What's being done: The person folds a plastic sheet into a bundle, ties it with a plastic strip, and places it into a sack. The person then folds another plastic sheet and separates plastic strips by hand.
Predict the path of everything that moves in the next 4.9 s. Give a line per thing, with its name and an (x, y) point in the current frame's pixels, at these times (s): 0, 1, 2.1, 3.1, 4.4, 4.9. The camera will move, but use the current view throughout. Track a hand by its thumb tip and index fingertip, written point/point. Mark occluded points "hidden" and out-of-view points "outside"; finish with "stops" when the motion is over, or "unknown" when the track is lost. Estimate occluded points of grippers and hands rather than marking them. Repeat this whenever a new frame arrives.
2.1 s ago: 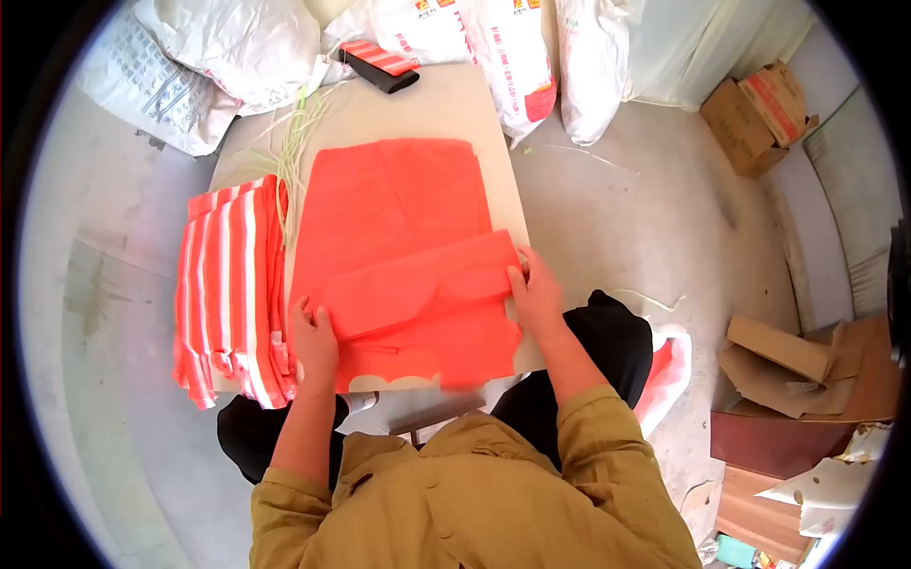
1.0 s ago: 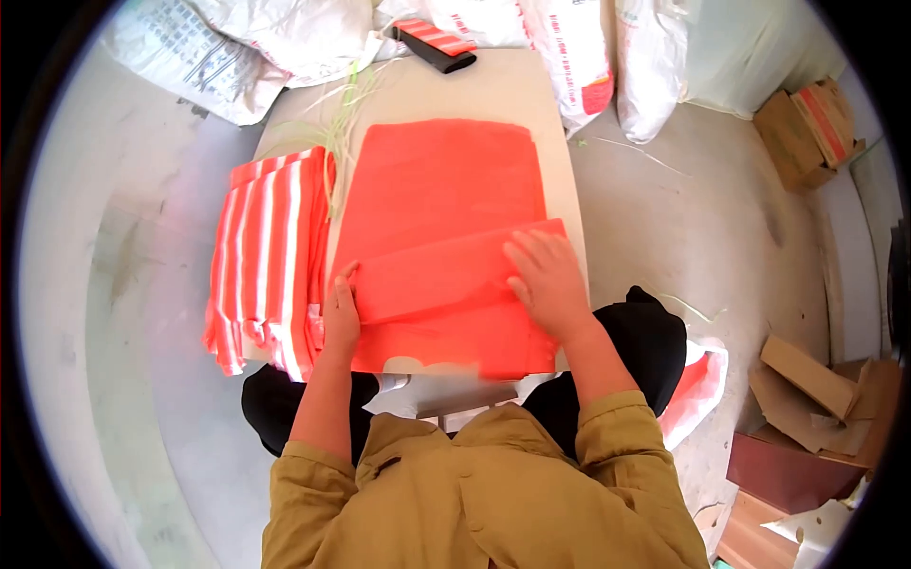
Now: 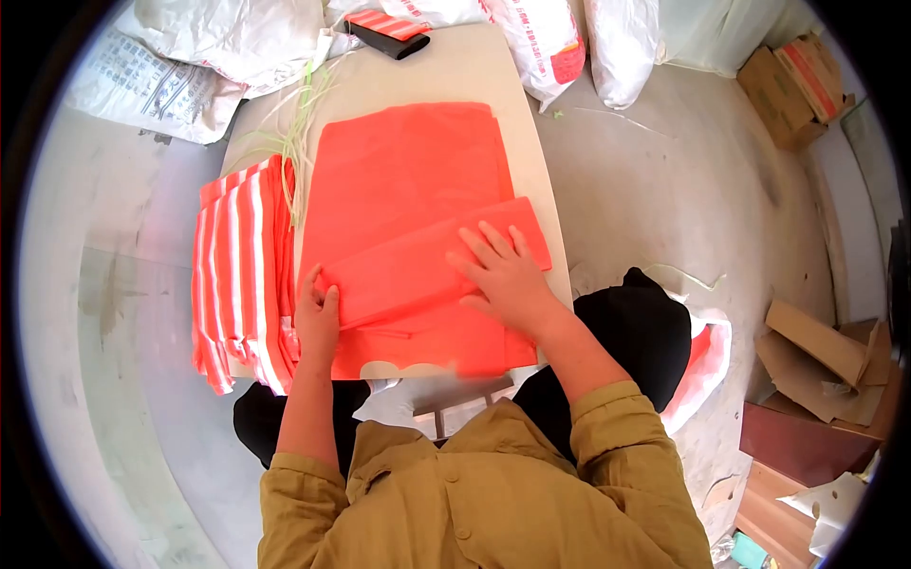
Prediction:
right hand: (469, 290)/(456, 253) (481, 291)/(466, 279) (468, 291)/(458, 280) (464, 263)/(469, 222) (491, 258)/(495, 220) (490, 256)/(495, 219)

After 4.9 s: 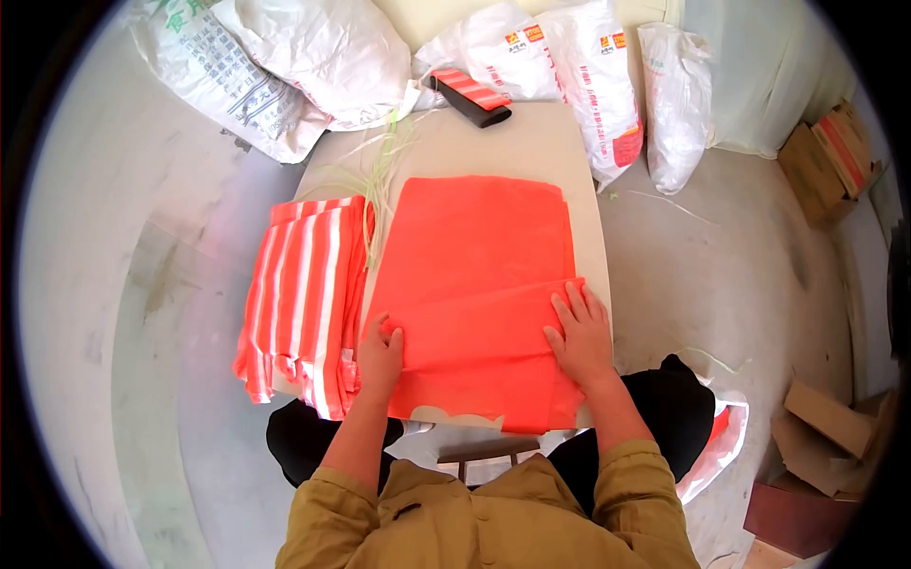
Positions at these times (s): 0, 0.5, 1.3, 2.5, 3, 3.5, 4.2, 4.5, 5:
folded red plastic bag bundle: (481, 327) (482, 330) (486, 333) (486, 333) (507, 321) (556, 333) (526, 340) (549, 334) (549, 334)
pale green plastic strip: hidden hidden (359, 225) (667, 323) (670, 348) (626, 354) (537, 342) (532, 354) (490, 331)
left hand: (397, 331)/(386, 314) (392, 327)/(379, 311) (364, 261)/(354, 255) (483, 370)/(493, 343) (489, 348)/(503, 326) (492, 352)/(506, 331) (473, 343)/(474, 323) (444, 331)/(446, 317) (441, 354)/(451, 339)
right hand: (549, 328)/(558, 296) (550, 329)/(558, 297) (550, 331)/(560, 299) (679, 307)/(670, 311) (703, 316)/(695, 310) (646, 301)/(635, 298) (548, 343)/(542, 341) (540, 349)/(528, 349) (514, 343)/(510, 341)

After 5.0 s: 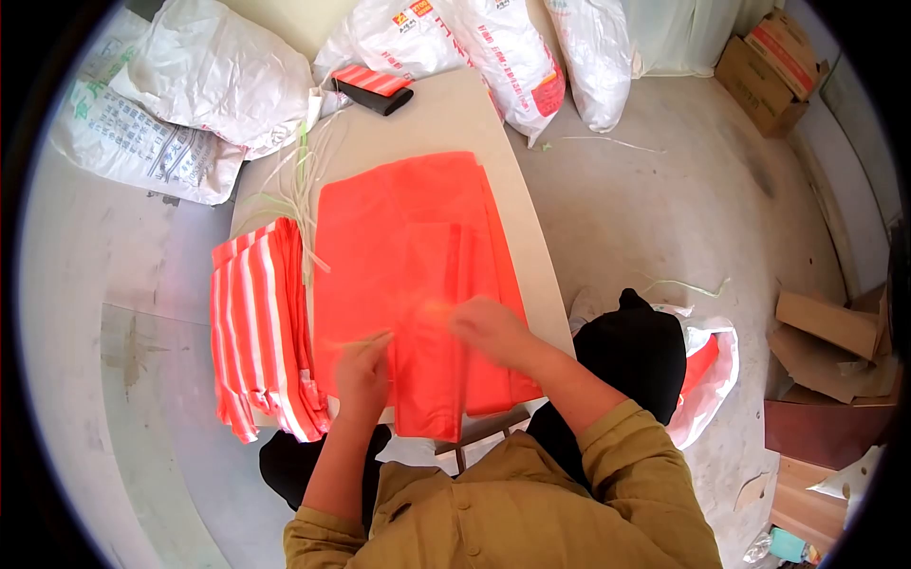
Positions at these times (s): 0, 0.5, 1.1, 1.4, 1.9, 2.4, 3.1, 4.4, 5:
pale green plastic strip: (424, 319) (409, 340) (423, 341) (427, 340) (431, 334) (428, 337) (432, 328) (449, 325) (450, 328)
left hand: (383, 353)/(389, 337) (431, 368)/(434, 359) (420, 350)/(417, 327) (422, 344)/(418, 336) (428, 345)/(423, 344) (419, 338)/(417, 335) (411, 327)/(391, 338) (429, 330)/(437, 314) (433, 328)/(431, 331)
right hand: (450, 326)/(448, 323) (434, 345)/(415, 333) (422, 348)/(428, 347) (425, 347)/(434, 346) (444, 340)/(438, 335) (444, 339)/(446, 332) (473, 331)/(480, 333) (442, 329)/(446, 330) (446, 329)/(446, 326)

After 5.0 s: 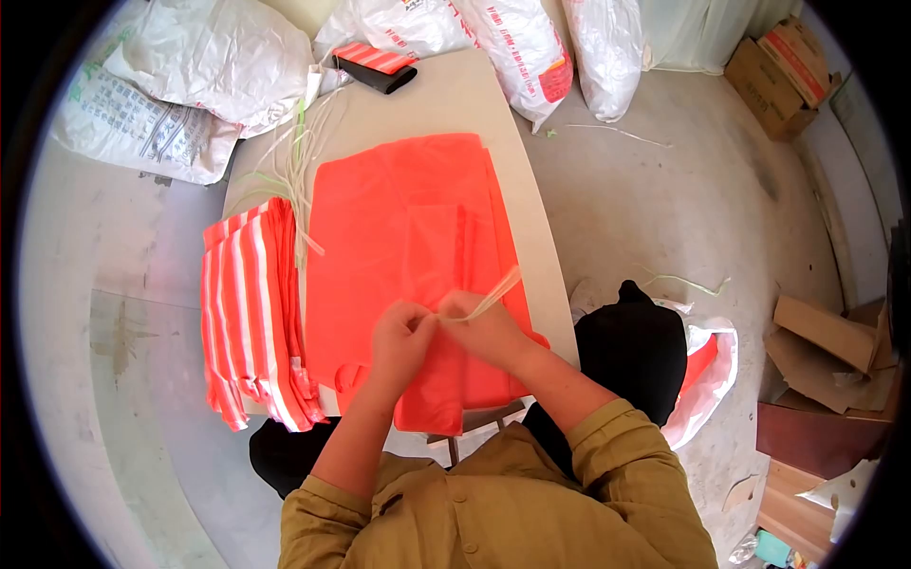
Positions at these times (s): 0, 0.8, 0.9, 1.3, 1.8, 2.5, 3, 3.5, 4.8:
folded red plastic bag bundle: (433, 313) (433, 313) (433, 313) (433, 313) (433, 313) (433, 313) (433, 313) (433, 313) (414, 321)
pale green plastic strip: (448, 319) (443, 311) (444, 310) (421, 320) (429, 312) (448, 299) (443, 296) (437, 307) (402, 308)
left hand: (430, 318)/(428, 321) (436, 323)/(432, 318) (436, 323)/(433, 318) (425, 322)/(423, 324) (444, 323)/(447, 319) (438, 321)/(437, 317) (438, 324)/(436, 321) (434, 322)/(433, 320) (389, 319)/(405, 308)
right hand: (444, 320)/(445, 316) (442, 318)/(444, 315) (443, 319)/(445, 314) (448, 317)/(453, 312) (449, 322)/(450, 318) (451, 320)/(451, 313) (455, 320)/(442, 309) (452, 322)/(446, 317) (440, 334)/(431, 290)

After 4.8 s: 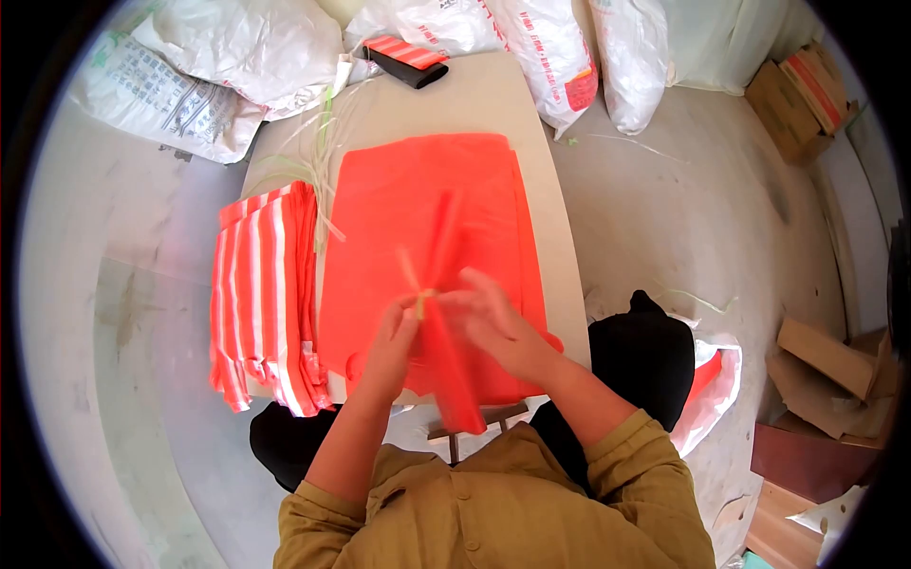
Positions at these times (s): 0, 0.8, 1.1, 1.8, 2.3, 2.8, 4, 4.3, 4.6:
folded red plastic bag bundle: (441, 310) (463, 331) (486, 356) (680, 401) (666, 402) (667, 405) (657, 407) (678, 396) (675, 395)
pale green plastic strip: (424, 299) (457, 321) (480, 339) (679, 401) (667, 401) hidden hidden (665, 400) (665, 400)
left hand: (409, 309)/(424, 300) (445, 349)/(456, 327) (478, 378)/(470, 341) (479, 418)/(494, 400) (506, 419)/(515, 404) (496, 424)/(503, 410) (498, 417)/(503, 410) (500, 421)/(505, 413) (495, 427)/(502, 418)
right hand: (463, 326)/(455, 283) (481, 326)/(472, 307) (492, 359)/(487, 328) (678, 422)/(684, 409) (659, 411)/(671, 400) (682, 379)/(702, 370) (668, 366)/(686, 349) (620, 433)/(631, 415) (616, 423)/(625, 409)

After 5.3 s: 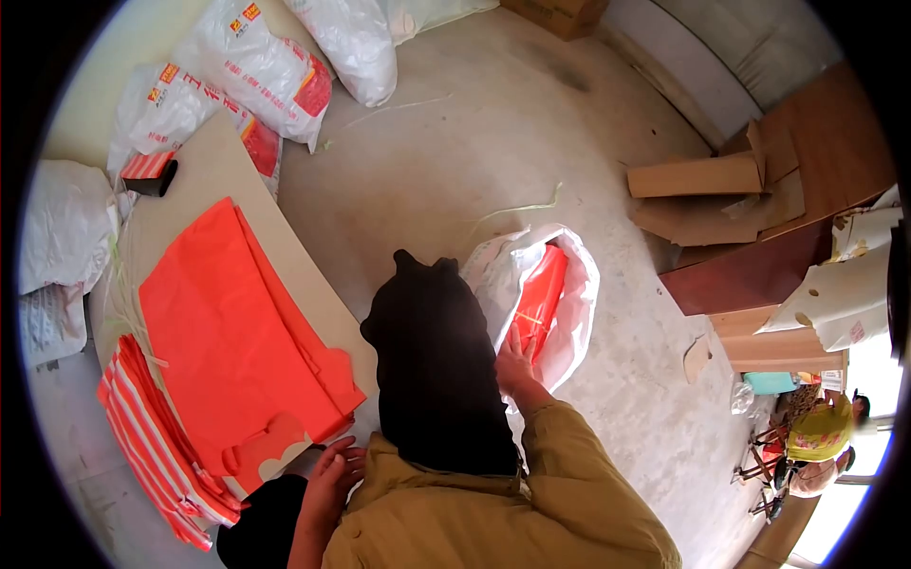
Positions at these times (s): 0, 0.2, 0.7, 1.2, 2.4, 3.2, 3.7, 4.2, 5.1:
folded red plastic bag bundle: (537, 310) (536, 313) (525, 324) (527, 332) hidden hidden hidden hidden hidden
flat red plastic bag sheets: (232, 341) (232, 341) (232, 341) (232, 341) (227, 346) (227, 342) (221, 351) (208, 344) (215, 344)
left hand: (340, 453)/(351, 441) (344, 451)/(356, 439) (343, 451)/(353, 440) (350, 449)/(360, 437) (245, 492)/(241, 477) (231, 432)/(232, 420) (219, 452)/(223, 436) (217, 461)/(209, 450) (194, 444)/(171, 428)
right hand: (494, 370)/(489, 344) (493, 364)/(495, 339) (525, 309)/(532, 283) (532, 285)/(542, 258) (265, 416)/(244, 412) (254, 407)/(243, 400) (252, 416)/(227, 410) (206, 398)/(202, 386) (207, 379)/(209, 385)

